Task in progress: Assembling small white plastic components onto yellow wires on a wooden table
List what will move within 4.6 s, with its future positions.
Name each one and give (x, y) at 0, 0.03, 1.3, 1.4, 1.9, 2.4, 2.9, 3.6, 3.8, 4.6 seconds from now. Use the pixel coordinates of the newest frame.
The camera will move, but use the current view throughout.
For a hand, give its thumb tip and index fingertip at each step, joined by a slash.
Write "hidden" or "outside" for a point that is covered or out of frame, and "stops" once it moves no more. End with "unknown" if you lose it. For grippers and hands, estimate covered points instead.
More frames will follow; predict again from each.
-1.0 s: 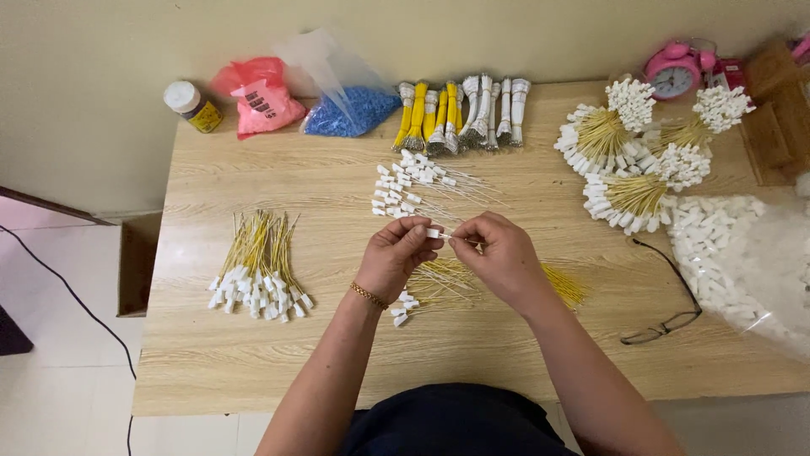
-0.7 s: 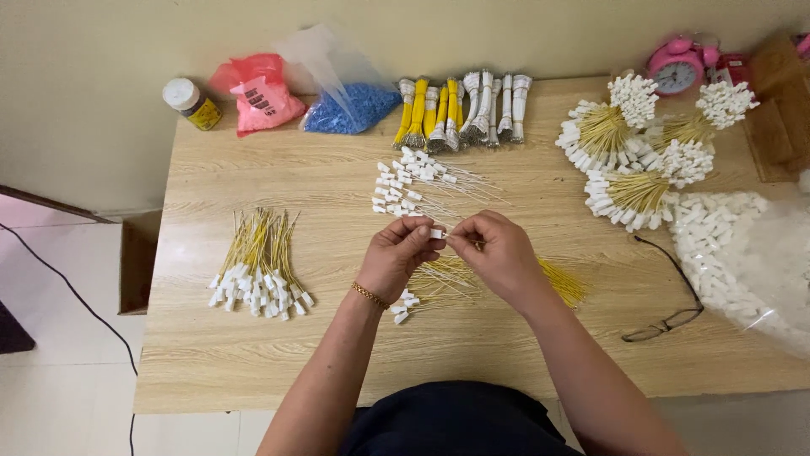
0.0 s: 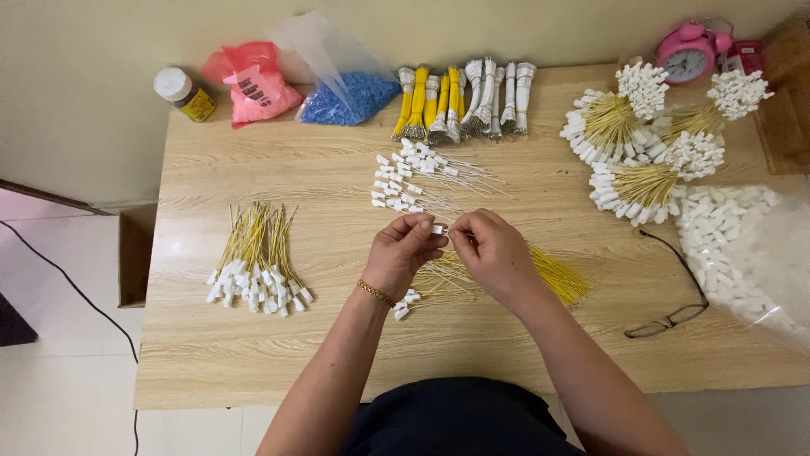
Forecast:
wire with white connector: (439, 229) (439, 229) (431, 232) (430, 232) (425, 240) hidden hidden hidden hidden hidden
small bunch of yellow wires with white connectors: (428, 280) (428, 280) (428, 280) (428, 280) (428, 280) (428, 270) (395, 277) (256, 261) hidden hidden
wire with white connector: hidden hidden hidden hidden hidden hidden hidden (421, 294) (421, 294) (429, 319)
bunch of bare yellow wires: (558, 275) (558, 275) (558, 275) (558, 275) (558, 275) (558, 275) (558, 275) (558, 275) (558, 275) (539, 263)
left hand: (429, 223)/(430, 221) (428, 222)/(430, 221) (420, 226)/(423, 223) (419, 228)/(422, 225) (417, 238)/(416, 235) (436, 317)/(444, 248) (422, 271)/(421, 262) (264, 242)/(256, 238) (367, 258)/(357, 254) (421, 307)/(421, 295)
right hand: (454, 234)/(453, 233) (454, 235)/(452, 234) (442, 232)/(442, 235) (442, 232)/(441, 237) (438, 246)/(437, 245) (454, 298)/(452, 253) (474, 292)/(473, 265) (483, 286)/(484, 261) (491, 276)/(493, 254) (540, 269)/(552, 257)

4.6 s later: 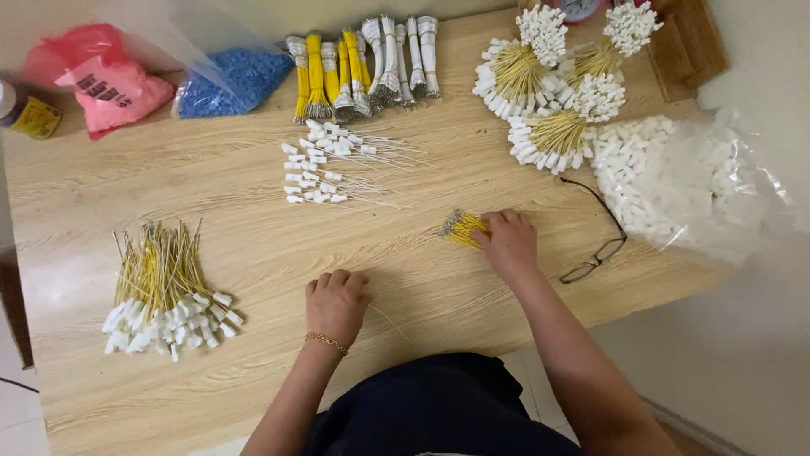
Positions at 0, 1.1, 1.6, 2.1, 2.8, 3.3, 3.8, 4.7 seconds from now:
bunch of bare yellow wires: (473, 231) (489, 221) (493, 217) (510, 204) (525, 197) (458, 208) (395, 238) (403, 221)
left hand: (366, 298)/(364, 285) (478, 285)/(490, 242) (478, 285)/(487, 240) (479, 287)/(486, 246) (484, 287)/(487, 237) (410, 208)/(398, 181) (381, 231)/(379, 221) (302, 210)/(299, 200)
right hand: (476, 233)/(486, 219) (497, 214)/(495, 204) (474, 217)/(482, 212) (497, 208)/(497, 204) (514, 195)/(509, 191) (453, 207)/(450, 217) (397, 238)/(398, 243) (405, 232)/(405, 232)

